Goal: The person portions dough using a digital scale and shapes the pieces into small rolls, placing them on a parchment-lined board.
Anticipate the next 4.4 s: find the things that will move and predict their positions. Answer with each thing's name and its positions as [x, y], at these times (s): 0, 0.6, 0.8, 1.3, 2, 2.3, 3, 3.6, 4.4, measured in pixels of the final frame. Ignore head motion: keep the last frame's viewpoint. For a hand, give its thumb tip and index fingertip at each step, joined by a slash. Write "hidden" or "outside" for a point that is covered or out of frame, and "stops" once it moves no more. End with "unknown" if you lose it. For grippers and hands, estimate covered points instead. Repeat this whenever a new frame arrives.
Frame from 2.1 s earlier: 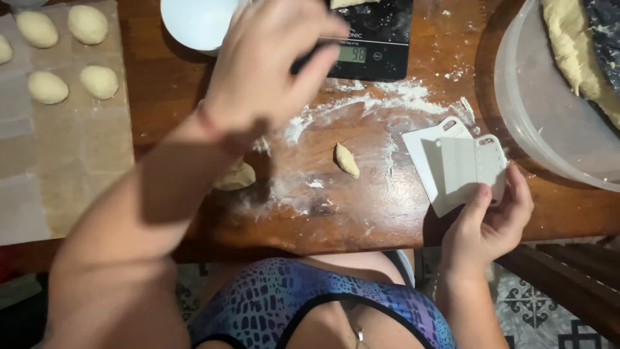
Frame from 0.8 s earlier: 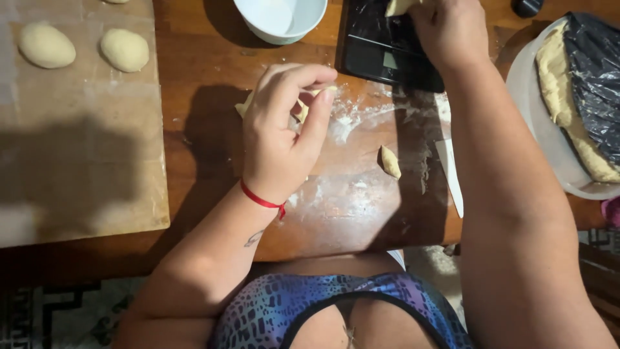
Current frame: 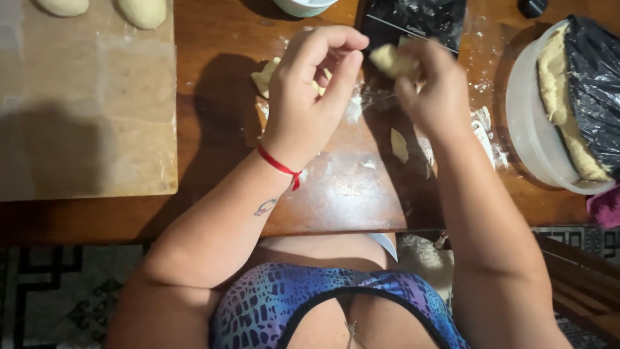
pale dough portion: [393, 62] [369, 136] [389, 110] [393, 87] [414, 84] [405, 87] [403, 95] [425, 78] [398, 91]
left hand: [353, 54]/[362, 46] [380, 78]/[382, 63] [392, 106]/[394, 77] [380, 74]/[365, 50] [385, 91]/[378, 69] [385, 73]/[383, 62] [374, 85]/[378, 78] [385, 82]/[381, 68] [374, 91]/[382, 51]
right hand: [409, 80]/[401, 49] [385, 111]/[376, 102] [406, 83]/[386, 91] [394, 101]/[390, 77] [370, 115]/[417, 69] [367, 114]/[393, 80] [374, 112]/[391, 87] [410, 93]/[414, 66] [356, 125]/[389, 87]

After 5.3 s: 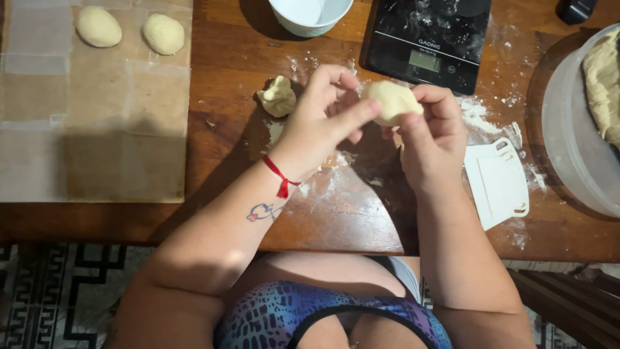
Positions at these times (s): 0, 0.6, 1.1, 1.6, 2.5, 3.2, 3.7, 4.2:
pale dough portion: [391, 102] [360, 113] [362, 119] [387, 99] [369, 118] [363, 129] [358, 127] [352, 123]
left hand: [377, 102]/[357, 83] [372, 102]/[384, 77] [363, 94]/[377, 80] [374, 93]/[375, 77] [374, 106]/[383, 104] [368, 99]/[384, 104] [358, 82]/[384, 105] [365, 88]/[380, 101]
right hand: [409, 113]/[412, 95] [351, 147]/[382, 101] [359, 141]/[382, 97] [396, 113]/[411, 87] [374, 136]/[398, 107] [381, 133]/[389, 113] [368, 139]/[376, 114] [375, 128]/[391, 99]

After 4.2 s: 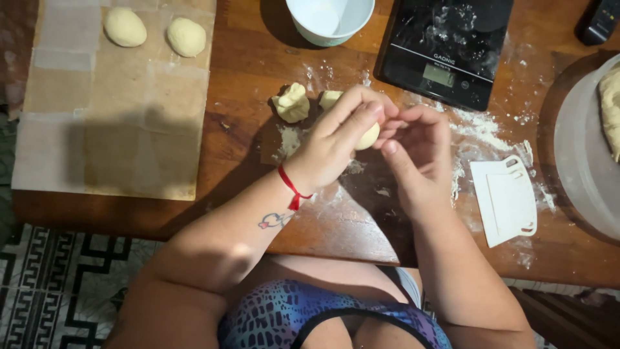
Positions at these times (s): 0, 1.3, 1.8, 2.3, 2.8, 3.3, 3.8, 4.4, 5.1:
pale dough portion: [365, 134] [399, 165] [373, 170] [360, 161] [356, 175] [352, 189] [360, 191] [370, 195] [385, 213]
left hand: [381, 101]/[394, 114] [358, 140]/[351, 47] [323, 101]/[343, 78] [300, 89]/[337, 65] [325, 90]/[342, 49] [322, 101]/[356, 79] [326, 109]/[356, 109] [384, 134]/[387, 109] [406, 157]/[409, 140]
right hand: [388, 140]/[405, 113] [401, 180]/[410, 149] [369, 177]/[373, 146] [340, 165]/[361, 120] [331, 167]/[351, 126] [341, 194]/[348, 156] [335, 213]/[341, 175] [363, 205]/[366, 164] [385, 220]/[382, 191]

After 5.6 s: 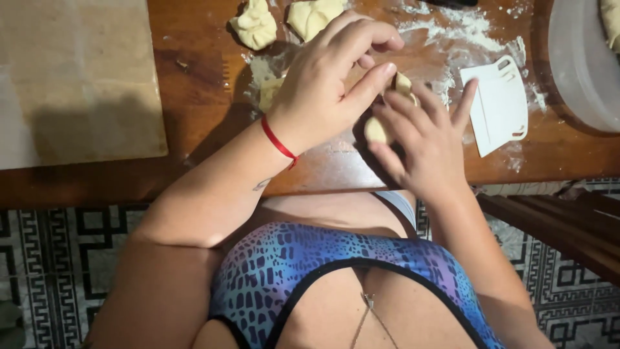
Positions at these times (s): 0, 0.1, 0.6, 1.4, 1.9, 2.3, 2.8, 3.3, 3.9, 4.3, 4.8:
pale dough portion: [379, 131] [377, 138] [384, 143] [245, 97] [111, 41] stops
pale dough portion: [272, 93] [272, 93] [272, 93] [272, 93] [272, 93] [274, 98] [312, 109] [336, 46] [356, 37] [326, 45] [332, 48]
left hand: [388, 64]/[393, 47] [388, 65]/[393, 48] [370, 148]/[414, 128] [260, 112]/[261, 82] [116, 62]/[105, 15] [214, 97]/[205, 51] [275, 87]/[285, 56] [338, 41]/[334, 23] [341, 21]/[343, 1] [336, 27]/outside [340, 31]/[344, 9]
right hand: [366, 144]/[375, 101] [373, 158]/[385, 110] [449, 134]/[463, 118] [442, 134]/[456, 117] [417, 138]/[422, 151] [275, 113]/[260, 82] [319, 107]/[308, 98] [381, 35]/[355, 25] [356, 57]/[379, 13] [320, 86]/[353, 17] [326, 79]/[358, 28]

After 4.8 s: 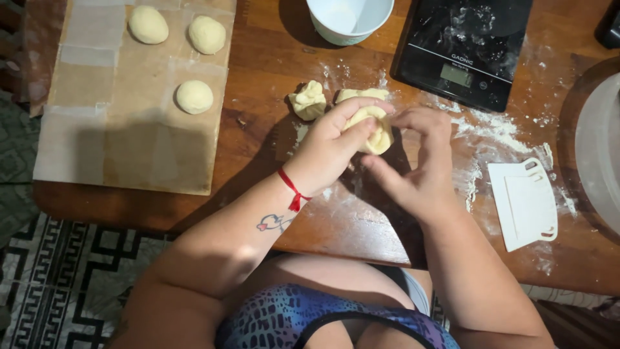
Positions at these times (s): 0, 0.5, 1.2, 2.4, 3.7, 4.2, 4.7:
pale dough portion: [370, 130] [372, 135] [392, 122] [378, 138] [374, 140] [398, 130] [379, 122]
left hand: [381, 121]/[387, 104] [373, 113]/[389, 103] [382, 113]/[372, 104] [376, 106]/[395, 98] [378, 123]/[391, 120] [394, 137]/[389, 112] [392, 133]/[389, 103]
right hand: [364, 157]/[397, 121] [372, 153]/[383, 122] [401, 138]/[415, 113] [383, 147]/[390, 120] [377, 151]/[396, 124] [418, 128]/[421, 112] [385, 137]/[398, 124]

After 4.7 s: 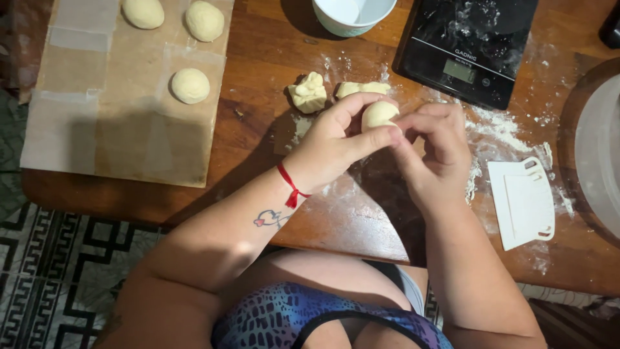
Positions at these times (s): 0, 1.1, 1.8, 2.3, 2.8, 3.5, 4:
pale dough portion: [381, 117] [380, 136] [371, 136] [355, 132] [354, 127] [364, 135] [390, 124]
left hand: [394, 128]/[392, 98] [384, 116]/[395, 124] [373, 102]/[396, 122] [365, 93]/[379, 116] [356, 89]/[375, 104] [370, 100]/[387, 86] [385, 125]/[383, 112]
right hand: [387, 132]/[401, 119] [381, 146]/[399, 122] [384, 142]/[390, 124] [396, 129]/[401, 116] [363, 153]/[389, 113] [377, 147]/[385, 115] [413, 121]/[404, 112]

